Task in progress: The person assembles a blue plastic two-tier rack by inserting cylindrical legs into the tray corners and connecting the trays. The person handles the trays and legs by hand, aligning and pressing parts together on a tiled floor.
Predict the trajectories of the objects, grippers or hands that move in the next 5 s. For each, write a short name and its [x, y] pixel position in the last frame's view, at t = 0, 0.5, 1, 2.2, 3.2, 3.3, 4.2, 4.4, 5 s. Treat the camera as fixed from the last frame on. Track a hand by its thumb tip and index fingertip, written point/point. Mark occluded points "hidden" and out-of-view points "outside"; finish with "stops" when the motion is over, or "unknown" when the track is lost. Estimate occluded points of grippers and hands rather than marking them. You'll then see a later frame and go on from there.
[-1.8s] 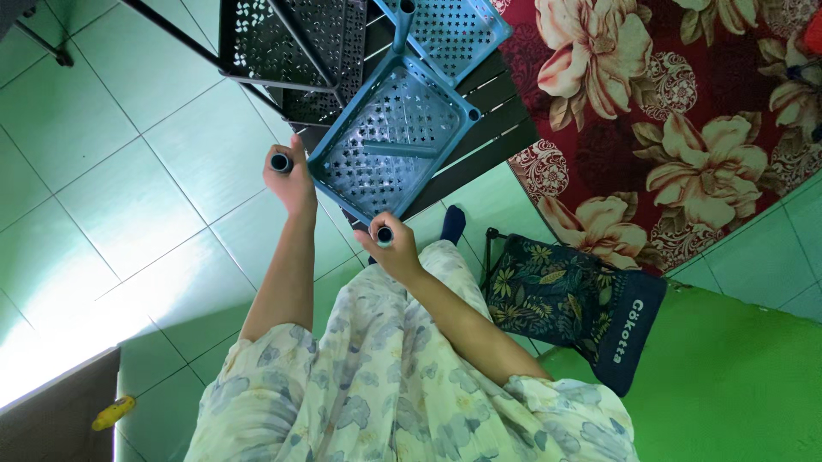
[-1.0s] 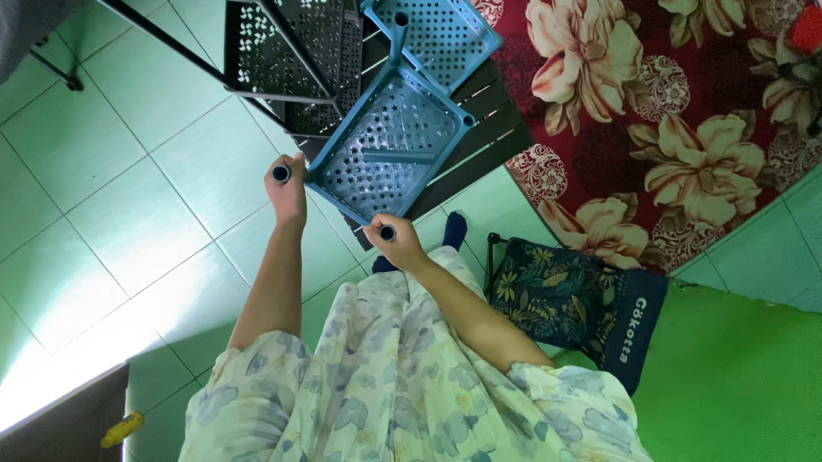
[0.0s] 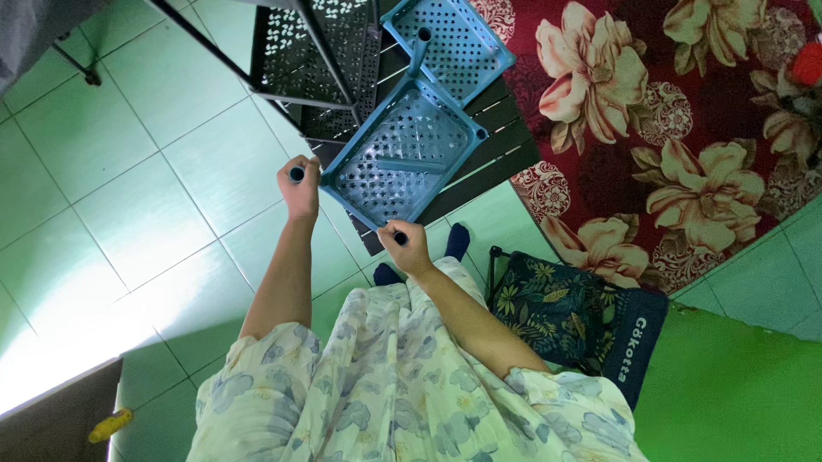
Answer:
blue perforated base tray: [402, 154] [402, 154] [402, 154] [402, 154] [427, 165] [424, 163] [438, 168] [450, 168] [496, 112]
blue tubular leg: [307, 177] [313, 169] [307, 176] [322, 176] [344, 191] [344, 188] [351, 199] [418, 54] [418, 54]
blue tubular leg: [398, 236] [406, 235] [410, 236] [428, 250] stops
left hand: [315, 158]/[313, 177] [321, 144]/[317, 151] [321, 154]/[319, 175] [340, 170]/[308, 154] [344, 193]/[337, 201] [340, 193]/[335, 201] [362, 203]/[322, 201] [395, 254]/[350, 274] [575, 132]/[543, 133]
right hand: [379, 230]/[388, 240] [386, 227]/[397, 241] [388, 227]/[399, 240] [402, 234]/[405, 219] [469, 134]/[474, 121] [468, 132]/[472, 120] [476, 130]/[480, 117] [477, 127]/[483, 110] [509, 81]/[500, 64]

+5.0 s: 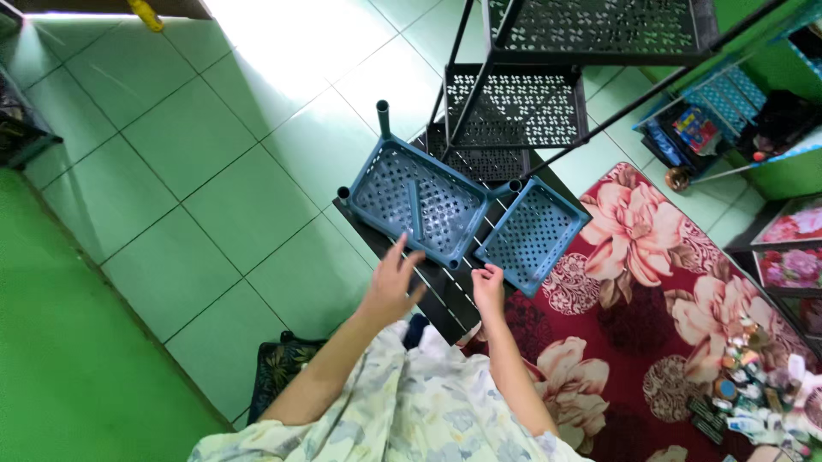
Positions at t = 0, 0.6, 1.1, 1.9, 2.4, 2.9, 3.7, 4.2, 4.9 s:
blue perforated base tray: [417, 201] [417, 201] [484, 207] [494, 208] [478, 202] [471, 205] [499, 217] stops
blue tubular leg: [503, 191] [503, 191] [546, 202] [556, 209] [548, 208] [540, 203] [576, 213] stops
blue tubular leg: [416, 209] [416, 209] [416, 209] [416, 209] [416, 209] [416, 209] [468, 215] [511, 235] [520, 252]
left hand: [422, 290]/[420, 257] [433, 306]/[420, 271] [509, 285]/[485, 255] [515, 267]/[488, 248] [500, 269]/[484, 247] [502, 264]/[483, 243] [483, 236]/[476, 238] [509, 258]/[504, 248] [496, 289]/[485, 257]
right hand: [474, 266]/[489, 262] [504, 222]/[524, 202] [524, 208]/[526, 201] [542, 209]/[548, 198] [532, 198]/[538, 209] [523, 199]/[532, 207] [587, 205]/[607, 189] [523, 232]/[516, 231] [521, 258]/[521, 251]

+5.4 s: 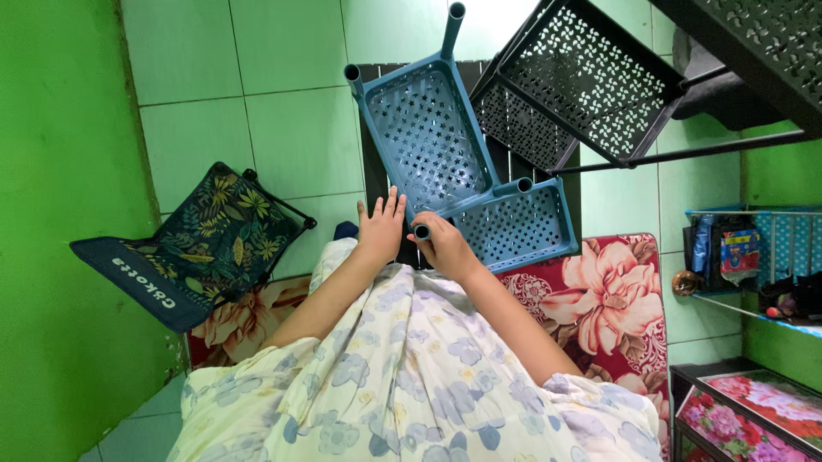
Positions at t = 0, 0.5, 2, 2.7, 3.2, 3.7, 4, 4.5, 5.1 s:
blue perforated upper tray: [516, 226] [516, 226] [516, 226] [516, 226] [516, 226] [516, 226] [516, 226] [517, 201] [535, 249]
blue tubular leg: [421, 230] [419, 225] [409, 226] [410, 228] [406, 225] [398, 225] [377, 188] stops
left hand: [395, 235]/[400, 195] [436, 235]/[424, 209] [430, 216]/[416, 228] [434, 227]/[420, 229] [426, 219]/[413, 227] [415, 234]/[408, 208] [352, 228]/[312, 174] [293, 216]/[269, 155] [237, 85]/[241, 49]
right hand: [410, 238]/[416, 225] [444, 224]/[450, 199] [443, 219]/[445, 199] [441, 220]/[444, 200] [439, 218]/[441, 199] [446, 221]/[447, 198] [482, 242]/[490, 242] [474, 232]/[471, 238] [501, 336]/[497, 338]

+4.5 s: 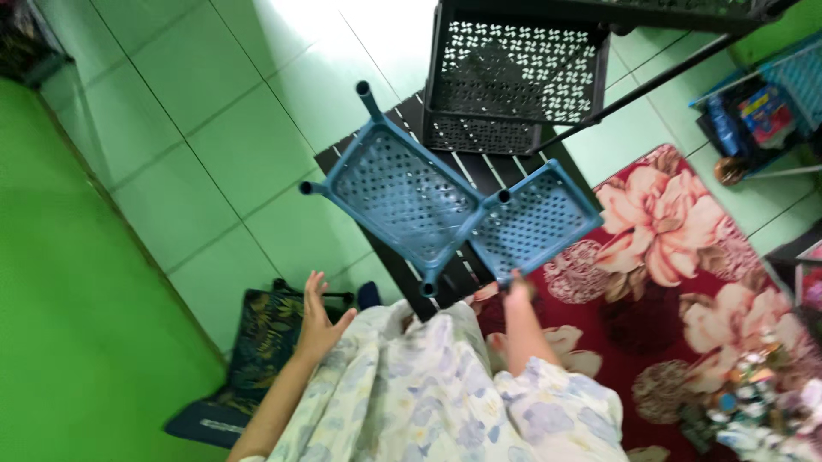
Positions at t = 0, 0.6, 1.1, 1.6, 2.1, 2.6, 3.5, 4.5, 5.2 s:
blue perforated upper tray: [532, 223] [560, 266] [626, 254] [499, 210] [245, 200] [164, 200] [197, 198] [356, 120] [364, 130]
blue tubular leg: [315, 189] [315, 189] [315, 189] [315, 189] [315, 189] [315, 189] [315, 189] [315, 189] [289, 138]
blue tubular leg: [495, 201] [495, 201] [495, 201] [495, 201] [495, 201] [468, 173] [467, 173] hidden hidden
left hand: [355, 311]/[320, 273] [279, 234]/[273, 207] [272, 222]/[274, 205] [271, 214]/[281, 206] [168, 201]/[205, 177] [72, 243]/[100, 211] [108, 239]/[138, 206] [243, 128]/[250, 109] [297, 145]/[291, 116]
right hand: [515, 255]/[515, 261] [578, 346]/[576, 349] [619, 364]/[624, 362] [569, 307]/[566, 309] [371, 224]/[374, 223] [463, 176]/[474, 173] [459, 184]/[474, 173] [449, 207]/[445, 203] [440, 204]/[438, 213]

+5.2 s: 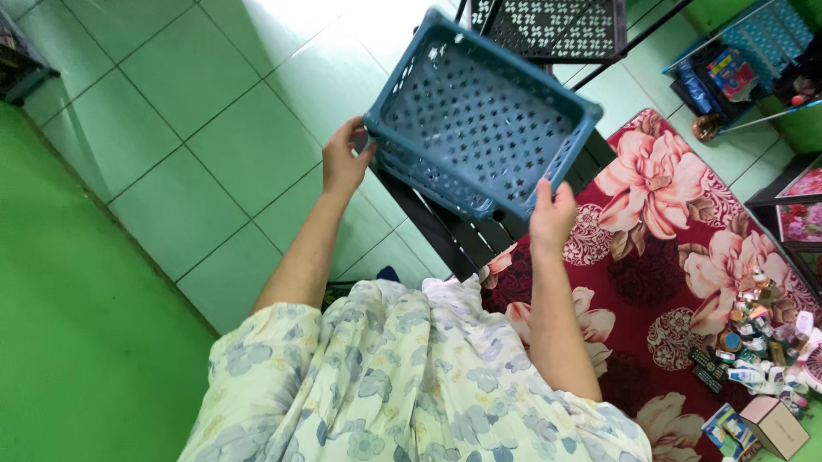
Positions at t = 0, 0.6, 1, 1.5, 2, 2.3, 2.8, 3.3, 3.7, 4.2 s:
blue perforated base tray: [444, 154] [444, 154] [444, 154] [444, 154] [434, 163] [435, 169] [437, 168] [446, 170] [452, 170] [453, 165]
blue perforated upper tray: [483, 115] [516, 111] [520, 108] [586, 113] [572, 204] [557, 187] [544, 186] stops
blue tubular leg: [495, 213] [495, 213] [495, 213] [495, 213] [495, 213] [495, 213] [495, 213] [501, 237] [496, 232] [496, 226]
left hand: [376, 146]/[366, 116] [371, 126]/[364, 128] [374, 135]/[362, 133] [370, 135]/[359, 134] [370, 146]/[359, 141] [373, 150]/[363, 146] [374, 150]/[364, 146] [376, 157]/[374, 140] [378, 151]/[376, 138] [374, 144]/[368, 133]
right hand: [544, 180]/[539, 189] [571, 193]/[564, 194] [576, 194]/[570, 195] [612, 215]/[610, 208] [552, 254]/[546, 259] [527, 232]/[532, 231] [502, 231]/[494, 240] [476, 251]/[498, 218] [471, 227]/[480, 223] [471, 224]/[480, 220]

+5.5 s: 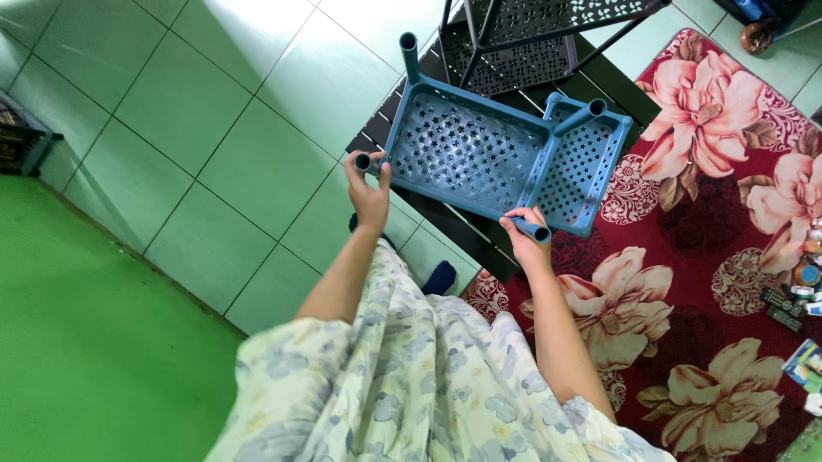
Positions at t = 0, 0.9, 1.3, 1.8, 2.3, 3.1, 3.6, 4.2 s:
blue tubular leg: [577, 119] [577, 119] [577, 119] [577, 119] [577, 119] [577, 119] [593, 116] [618, 113]
blue tubular leg: [529, 228] [530, 231] [534, 227] [529, 216] [530, 215] [510, 188] [485, 214] [486, 212]
left hand: [387, 164]/[372, 161] [385, 154]/[383, 175] [431, 214]/[409, 180] [454, 234]/[449, 184] [451, 234]/[450, 184] [481, 236]/[469, 187] [459, 230]/[455, 212] [455, 228]/[455, 211]
right hand: [501, 219]/[510, 215] [499, 222]/[507, 219] [509, 222]/[525, 215] [511, 197]/[512, 217] [505, 201]/[508, 216] [492, 184]/[481, 183] [565, 112]/[577, 107] [605, 92]/[606, 105]

